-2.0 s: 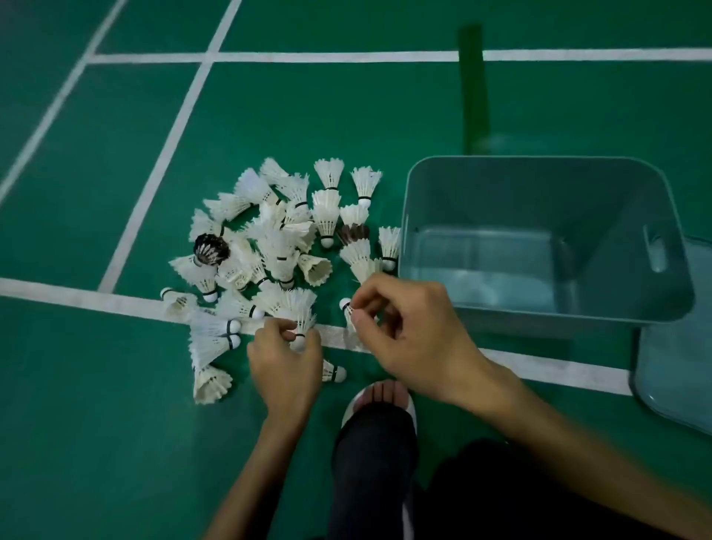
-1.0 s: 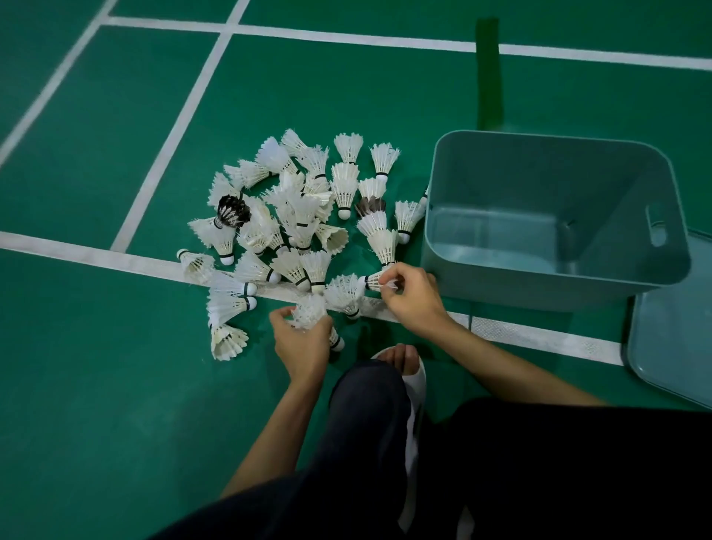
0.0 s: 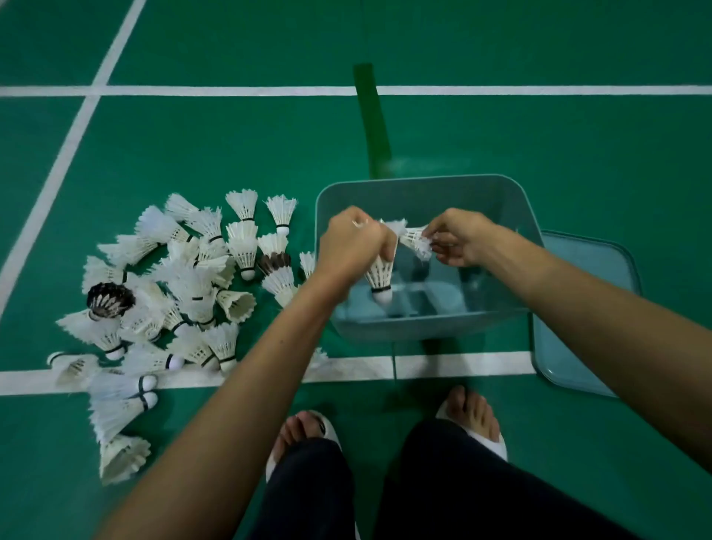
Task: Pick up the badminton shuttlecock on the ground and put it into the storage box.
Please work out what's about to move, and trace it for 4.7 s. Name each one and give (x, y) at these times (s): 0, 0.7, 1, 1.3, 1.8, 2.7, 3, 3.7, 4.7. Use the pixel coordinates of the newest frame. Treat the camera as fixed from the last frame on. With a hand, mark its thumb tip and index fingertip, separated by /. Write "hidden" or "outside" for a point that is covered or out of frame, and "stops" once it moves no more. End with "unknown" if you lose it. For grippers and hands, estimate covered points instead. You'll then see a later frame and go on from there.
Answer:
white shuttlecock: (416, 241) (355, 256) stops
white shuttlecock: (389, 233) (402, 300) (390, 290) (398, 273) (391, 263) (382, 254) (383, 260) stops
white shuttlecock: (380, 276) (372, 314) (369, 312) (367, 310) (363, 306) (366, 307) (366, 299) (425, 254) (395, 259)
left hand: (391, 259)/(385, 240) (407, 323)/(397, 307) (392, 308)/(384, 272) (397, 291)/(385, 249) (377, 310)/(369, 296) (394, 313)/(389, 292) (397, 300)/(383, 268) (374, 260)/(376, 243) (322, 218)/(335, 212)
right hand: (422, 238)/(427, 232) (369, 252)/(366, 253) (388, 241)/(396, 251) (396, 276)/(398, 279) (399, 258)/(404, 256) (378, 249)/(394, 247) (403, 243)/(403, 247) (436, 253)/(440, 254) (395, 182)/(403, 218)

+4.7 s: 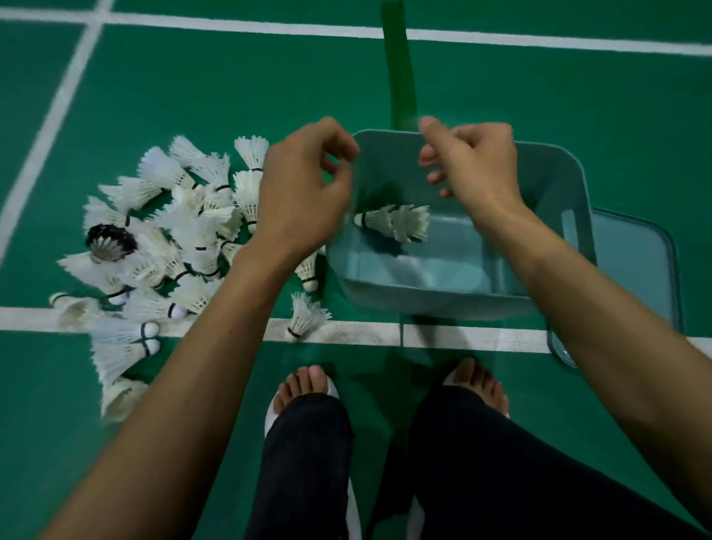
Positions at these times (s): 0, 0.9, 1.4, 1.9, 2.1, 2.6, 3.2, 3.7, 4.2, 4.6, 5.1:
white shuttlecock: (307, 269) hidden hidden (329, 201) (416, 204) (451, 228) (429, 221) stops
white shuttlecock: (305, 316) (229, 299) (261, 273) (294, 98) (413, 121) (417, 231) (421, 240) (482, 219) (452, 226) (448, 223) hidden
white shuttlecock: hidden hidden hidden (265, 127) (294, 158) (346, 212) (387, 255) (400, 256) (418, 243) (433, 233) (454, 218)
left hand: (339, 160)/(354, 154) (239, 319)/(213, 314) (262, 288)/(246, 279) (321, 117)/(305, 121) (426, 146)/(395, 139) (405, 265)/(394, 243) (415, 267)/(407, 235) (407, 266)/(410, 247) (392, 245)/(415, 229) (390, 241)/(414, 228) (445, 242)/(461, 182)
right hand: (426, 123)/(429, 169) (288, 283)/(280, 267) (276, 306)/(276, 299) (325, 160)/(334, 153) (428, 174)/(437, 175) (454, 219)/(466, 218) (459, 196)/(457, 200) (494, 206)/(503, 208) (456, 213)/(454, 214) (452, 209)/(454, 212) (461, 231)/(463, 230)

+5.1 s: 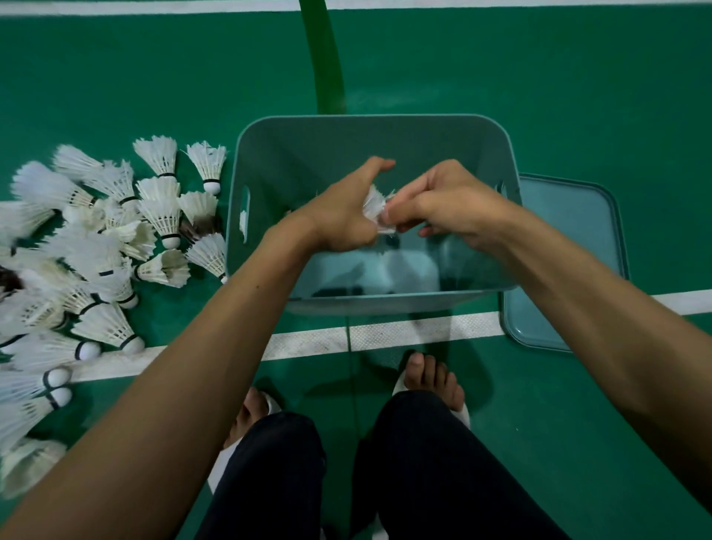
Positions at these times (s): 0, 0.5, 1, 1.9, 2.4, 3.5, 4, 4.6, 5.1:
white shuttlecock: (378, 208) (402, 205) (400, 206) (400, 209) (400, 211) (400, 211) (400, 211) (400, 211) hidden
white shuttlecock: (209, 254) (209, 254) (209, 254) hidden hidden hidden (205, 127) (440, 217) (413, 210)
white shuttlecock: hidden hidden hidden hidden hidden (90, 224) (155, 159) (378, 155) (360, 190)
white shuttlecock: (165, 268) (165, 268) (165, 268) (165, 268) hidden (98, 258) (145, 209) (341, 183) (329, 202)
left hand: (373, 236)/(383, 165) (353, 235)/(384, 215) (347, 234)/(379, 203) (210, 224)/(222, 196) (157, 291)/(142, 256) (108, 266)/(74, 257) (173, 231)/(137, 222) (356, 211)/(334, 193) (320, 228)/(318, 209)
right hand: (382, 223)/(385, 222) (414, 192)/(422, 191) (409, 202)/(410, 196) (274, 175)/(278, 187) (143, 291)/(136, 265) (122, 251)/(109, 263) (228, 99)/(236, 120) (456, 195)/(467, 179) (423, 197)/(426, 190)

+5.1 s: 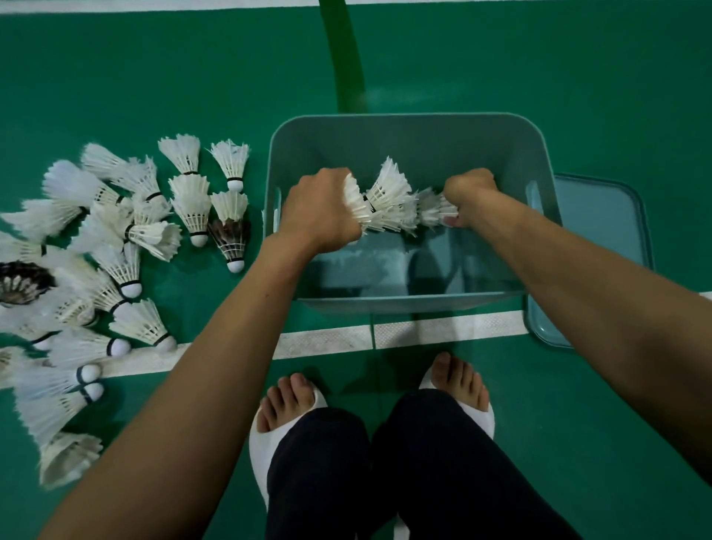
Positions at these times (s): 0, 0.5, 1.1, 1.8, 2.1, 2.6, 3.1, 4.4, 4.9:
white shuttlecock: (388, 188) (392, 205) (429, 215) (439, 205) stops
white shuttlecock: (356, 200) (361, 214) (356, 200) (348, 178) (351, 185) (365, 205) (355, 236) (401, 244) (371, 241)
left hand: (350, 227)/(348, 208) (357, 245)/(354, 221) (338, 225)/(338, 210) (335, 202)/(329, 180) (338, 215)/(332, 193) (366, 234)/(362, 197) (340, 260)/(338, 248) (332, 234)/(343, 233) (326, 250)/(330, 257)
right hand: (449, 195)/(451, 188) (462, 169)/(464, 168) (447, 208)/(455, 206) (359, 234)/(358, 239) (380, 219)/(382, 218) (397, 250)/(401, 245) (362, 239)/(365, 236) (411, 244)/(422, 243) (379, 244)/(381, 243)

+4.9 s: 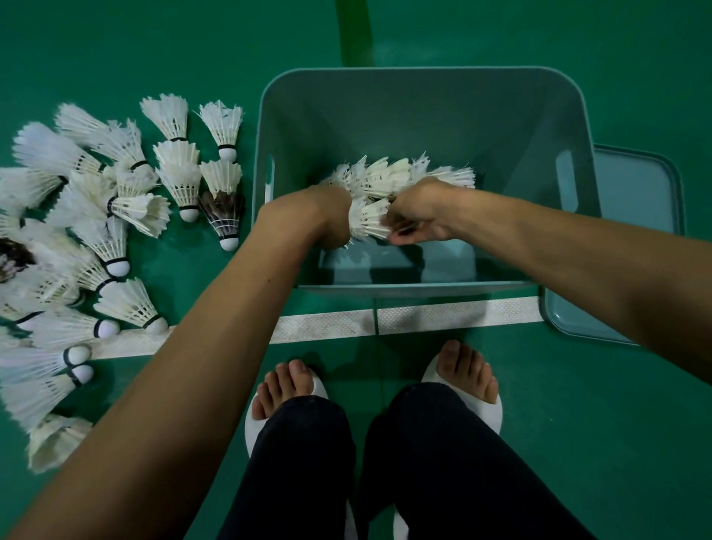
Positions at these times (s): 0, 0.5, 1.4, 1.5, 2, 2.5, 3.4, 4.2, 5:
dark brown shuttlecock: (224, 216) (224, 216) (224, 216) (224, 216) (209, 251) (216, 286) (426, 198) (400, 221) (397, 223)
white shuttlecock: (221, 177) (221, 177) (221, 177) (221, 177) (221, 177) (258, 204) (360, 72) (380, 187) (454, 194)
white shuttlecock: (142, 213) (142, 213) (142, 213) (140, 207) (129, 178) (181, 165) (327, 126) hidden (391, 186)
left hand: (324, 229)/(328, 237) (325, 224)/(335, 225) (147, 250)/(119, 205) (155, 232)/(141, 191) (157, 183)/(138, 193) (248, 226)/(246, 208) (356, 123)/(328, 96) (368, 215)/(366, 192) (406, 208)/(387, 171)
right hand: (383, 222)/(385, 222) (447, 199)/(433, 210) (177, 279)/(179, 273) (190, 280)/(197, 231) (203, 244)/(213, 223) (211, 280)/(224, 269) (423, 190)/(448, 179) (415, 215)/(407, 217) (484, 193)/(491, 198)

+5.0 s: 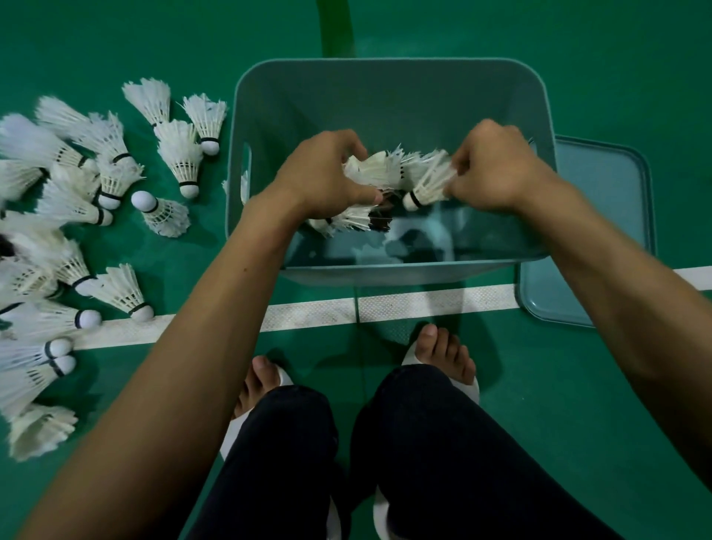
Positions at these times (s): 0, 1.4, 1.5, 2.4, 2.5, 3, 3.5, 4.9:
white shuttlecock: (429, 184) (396, 212) stops
white shuttlecock: (368, 175) (453, 196) (448, 204) (412, 217) stops
white shuttlecock: (162, 214) (162, 214) (162, 214) (162, 214) (162, 214) (162, 214) (79, 228) (342, 184)
white shuttlecock: (225, 198) (225, 198) (225, 198) (225, 198) (225, 198) (225, 198) (225, 198) (448, 194)
white shuttlecock: (121, 291) (121, 291) (121, 291) (121, 291) (121, 291) (121, 291) hidden (367, 177)
left hand: (383, 196)/(365, 162) (378, 192)/(373, 189) (343, 212)/(356, 211) (301, 178)/(335, 163) (258, 165)/(300, 152) (153, 222)/(126, 212) (91, 227)/(85, 239) (353, 209)/(341, 190)
right hand: (458, 182)/(464, 187) (471, 182)/(478, 179) (477, 184)/(483, 185) (428, 166)/(437, 172) (404, 147)/(414, 155) (123, 128)/(162, 151) (206, 210)/(220, 205) (479, 166)/(478, 153)

